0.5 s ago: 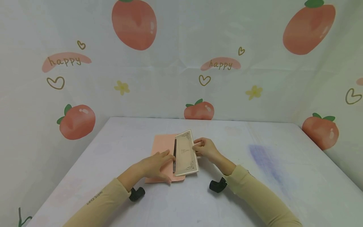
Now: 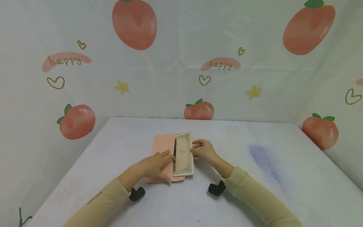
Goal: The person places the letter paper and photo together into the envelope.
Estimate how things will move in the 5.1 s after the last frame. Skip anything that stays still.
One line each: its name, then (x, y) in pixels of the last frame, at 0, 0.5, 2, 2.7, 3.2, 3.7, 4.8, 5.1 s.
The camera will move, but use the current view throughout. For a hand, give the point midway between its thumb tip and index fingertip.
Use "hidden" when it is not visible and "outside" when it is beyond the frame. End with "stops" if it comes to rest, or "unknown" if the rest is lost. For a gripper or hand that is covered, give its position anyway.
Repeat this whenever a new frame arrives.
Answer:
right hand: (190, 148) (187, 149) (183, 151) (181, 151) (180, 150) (179, 150) (177, 150) (176, 150)

